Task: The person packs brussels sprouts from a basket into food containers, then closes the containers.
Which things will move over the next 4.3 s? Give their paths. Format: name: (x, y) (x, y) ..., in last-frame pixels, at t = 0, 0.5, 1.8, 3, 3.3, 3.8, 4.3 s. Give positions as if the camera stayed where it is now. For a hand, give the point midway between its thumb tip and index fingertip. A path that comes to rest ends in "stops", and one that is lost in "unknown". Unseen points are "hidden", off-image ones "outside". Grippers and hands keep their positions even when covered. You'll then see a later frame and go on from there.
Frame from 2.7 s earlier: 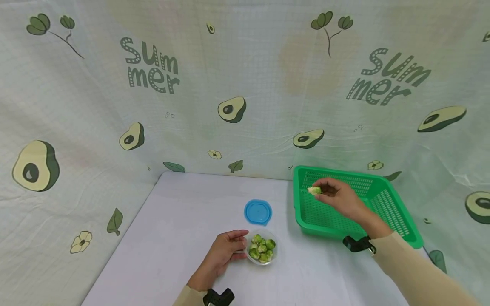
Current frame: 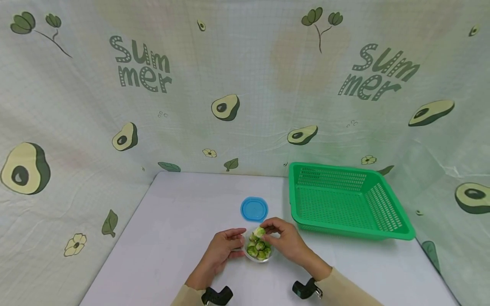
pale green brussels sprout: (260, 232) (255, 236) (254, 241) stops
right hand: (262, 235) (257, 240) (255, 244) (258, 245) (257, 243) (259, 239) (260, 237)

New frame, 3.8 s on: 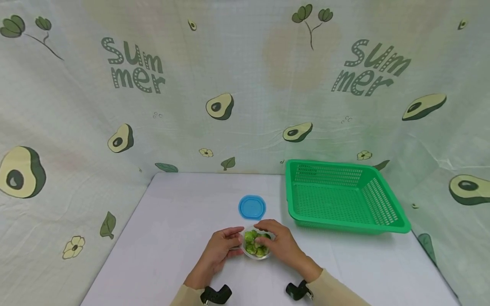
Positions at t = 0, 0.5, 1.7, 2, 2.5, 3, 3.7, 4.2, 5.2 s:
left hand: (244, 238) (244, 237) (244, 237) (244, 236) (244, 236) (238, 225) (234, 203) (235, 201) (238, 204)
right hand: (256, 237) (257, 235) (260, 226) (260, 224) (262, 212) (262, 205) stops

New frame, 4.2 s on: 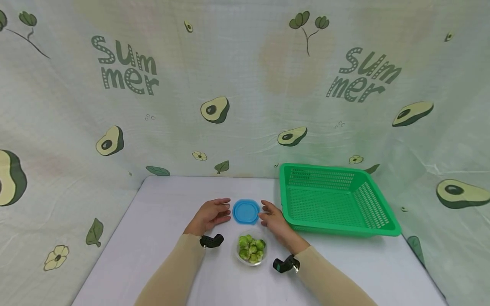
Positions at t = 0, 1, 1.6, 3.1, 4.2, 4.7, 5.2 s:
blue plastic lid: (247, 212) (245, 212) (244, 210) (251, 240) (252, 246) stops
left hand: (229, 206) (232, 208) (232, 206) (238, 234) (242, 240) stops
right hand: (262, 210) (260, 211) (257, 211) (264, 236) (266, 240) stops

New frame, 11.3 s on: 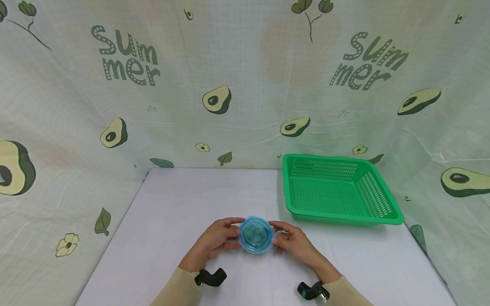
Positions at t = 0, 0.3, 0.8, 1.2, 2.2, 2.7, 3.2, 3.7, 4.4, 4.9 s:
right hand: (272, 235) (272, 230) (271, 235) (270, 225) (271, 233) (270, 233) (270, 233) (270, 234) (270, 238) (271, 234)

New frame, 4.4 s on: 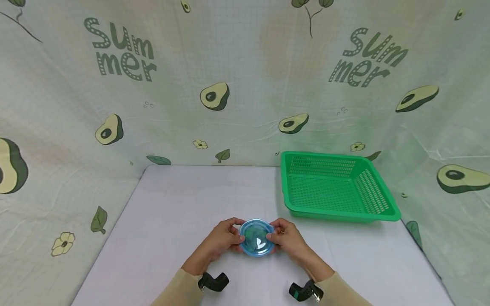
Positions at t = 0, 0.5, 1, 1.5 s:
blue plastic lid: (256, 238) (257, 237) (256, 236) (253, 227)
clear round food container: (256, 241) (257, 240) (256, 240) (253, 231)
left hand: (248, 235) (247, 232) (246, 229) (242, 220)
right hand: (269, 236) (269, 232) (269, 229) (266, 221)

